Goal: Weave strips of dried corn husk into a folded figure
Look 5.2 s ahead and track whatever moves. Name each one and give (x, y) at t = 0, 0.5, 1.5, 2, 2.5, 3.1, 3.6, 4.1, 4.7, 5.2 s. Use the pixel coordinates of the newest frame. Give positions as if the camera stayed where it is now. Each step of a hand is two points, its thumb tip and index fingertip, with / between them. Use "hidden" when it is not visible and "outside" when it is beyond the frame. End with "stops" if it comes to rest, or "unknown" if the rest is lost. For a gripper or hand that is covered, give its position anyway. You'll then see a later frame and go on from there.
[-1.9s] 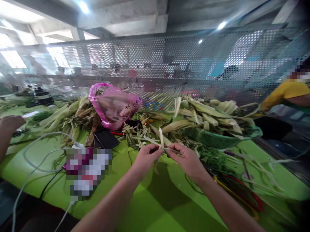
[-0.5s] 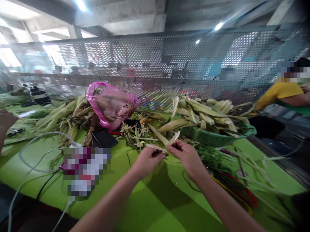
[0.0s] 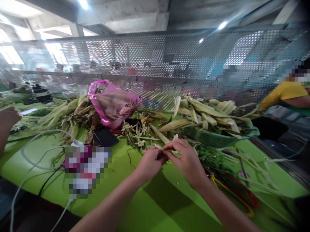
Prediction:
knotted corn husk strips: (163, 149) (166, 150) (160, 145) (160, 147) (157, 142) (158, 146) (159, 147) (163, 151) (164, 152) (156, 144)
left hand: (168, 156)/(171, 159) (170, 154)/(169, 159) (161, 144)/(157, 144) (160, 144)/(158, 147) (157, 142)/(155, 145) (162, 145)/(157, 145) (161, 146)/(158, 148) (167, 151)/(163, 153) (168, 154)/(165, 154) (159, 143)/(154, 145)
right hand: (165, 150)/(164, 150) (170, 145)/(170, 142) (167, 146)/(173, 142) (162, 150)/(160, 149) (166, 146)/(166, 149) (158, 153)/(163, 161) (165, 146)/(164, 147) (168, 145)/(168, 148) (167, 145)/(167, 145) (155, 155)/(160, 158)

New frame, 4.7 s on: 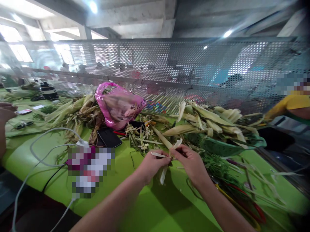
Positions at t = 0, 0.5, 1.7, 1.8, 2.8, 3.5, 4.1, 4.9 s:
knotted corn husk strips: (169, 157) (161, 149) (165, 154) (166, 153) (167, 152) (167, 153) (167, 154) (164, 151)
left hand: (173, 159)/(170, 160) (164, 148)/(159, 149) (168, 155)/(163, 155) (168, 155)/(165, 155) (170, 155)/(164, 153) (167, 153)/(167, 160) (169, 152)/(168, 158) (167, 150)/(167, 156)
right hand: (172, 150)/(172, 150) (159, 159)/(164, 163) (166, 155)/(166, 153) (167, 154)/(167, 152) (166, 154)/(167, 153) (168, 155)/(170, 159) (170, 152)/(169, 152) (167, 155)/(169, 156)

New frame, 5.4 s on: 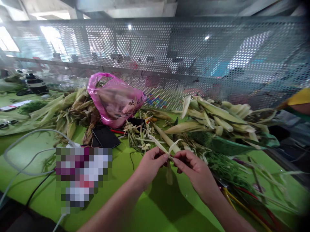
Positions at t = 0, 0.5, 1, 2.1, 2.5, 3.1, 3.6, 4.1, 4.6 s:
knotted corn husk strips: (169, 155) (168, 157) (173, 162) (172, 161) (172, 160) (171, 158) (174, 162) (168, 156) (164, 154)
left hand: (173, 154)/(171, 157) (172, 155)/(169, 161) (176, 166)/(172, 170) (174, 158)/(169, 158) (176, 168)/(171, 163) (176, 159)/(172, 159) (176, 165)/(173, 168) (171, 155)/(169, 157) (167, 153)/(165, 155)
right hand: (173, 159)/(174, 160) (172, 161)/(173, 161) (175, 157)/(177, 162) (173, 160)/(174, 164) (173, 160)/(174, 163) (174, 161)/(172, 156) (176, 158)/(177, 160) (173, 159)/(174, 157) (166, 173)/(157, 169)

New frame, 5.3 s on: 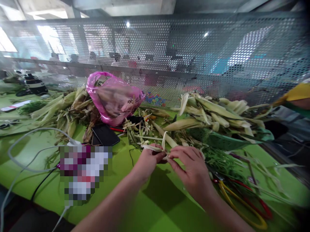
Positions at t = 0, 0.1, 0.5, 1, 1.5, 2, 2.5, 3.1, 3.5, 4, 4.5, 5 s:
knotted corn husk strips: (164, 152) (167, 152) (168, 152) (164, 152) (167, 154) (164, 153) (167, 153) (172, 152) (171, 157) (168, 158) stops
left hand: (171, 153)/(165, 151) (174, 154)/(168, 153) (173, 153)/(170, 153) (169, 154)/(165, 155) (173, 157)/(172, 159) (168, 151)/(165, 156) (167, 158)/(166, 161) (173, 159)/(173, 164) (170, 160)/(169, 163) (168, 161)/(168, 164) (168, 162)/(166, 165) (168, 163)/(166, 167)
right hand: (170, 158)/(170, 157) (173, 155)/(173, 156) (173, 153)/(173, 156) (170, 158)/(166, 157) (174, 152)/(175, 149) (168, 155)/(169, 157) (172, 157)/(169, 154) (173, 153)/(174, 151) (177, 154)/(176, 152) (176, 157)/(173, 160) stops

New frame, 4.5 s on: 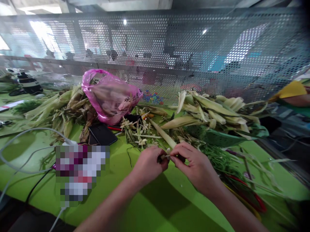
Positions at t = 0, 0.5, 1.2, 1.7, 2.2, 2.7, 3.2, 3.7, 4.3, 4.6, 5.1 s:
left hand: (166, 160)/(164, 163) (166, 161)/(164, 164) (165, 164)/(162, 165) (167, 164)/(162, 166) (168, 162)/(166, 156) (164, 155)/(164, 152) (166, 154)/(164, 155) (163, 157)/(166, 156) (162, 154)/(160, 158) (162, 154)/(168, 158) (165, 162)/(173, 164)
right hand: (173, 155)/(171, 159) (173, 156)/(170, 159) (173, 158)/(165, 158) (172, 159)/(165, 157) (169, 155)/(169, 152) (172, 151)/(174, 150) (169, 156)/(169, 153) (171, 155)/(171, 155) (177, 151)/(172, 143) (175, 153)/(169, 146) (177, 147)/(176, 146)

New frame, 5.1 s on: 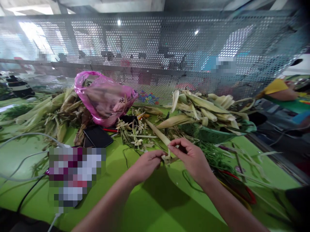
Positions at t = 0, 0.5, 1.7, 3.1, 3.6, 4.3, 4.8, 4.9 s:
knotted corn husk strips: (166, 157) (161, 147) (164, 152) (160, 146) (159, 147) (159, 147) (158, 146) (157, 146)
left hand: (160, 161)/(168, 163) (160, 153)/(162, 150) (159, 159)/(163, 161) (159, 143)/(167, 145) (164, 147)/(167, 149) (166, 149)/(165, 147) (160, 145)/(162, 146) (158, 144)/(160, 146)
right hand: (171, 146)/(170, 145) (162, 150)/(163, 154) (169, 146)/(172, 146) (161, 156)/(165, 156) (165, 156)/(167, 161) (167, 157)/(169, 160) (163, 160)/(164, 164) (167, 151)/(165, 152)

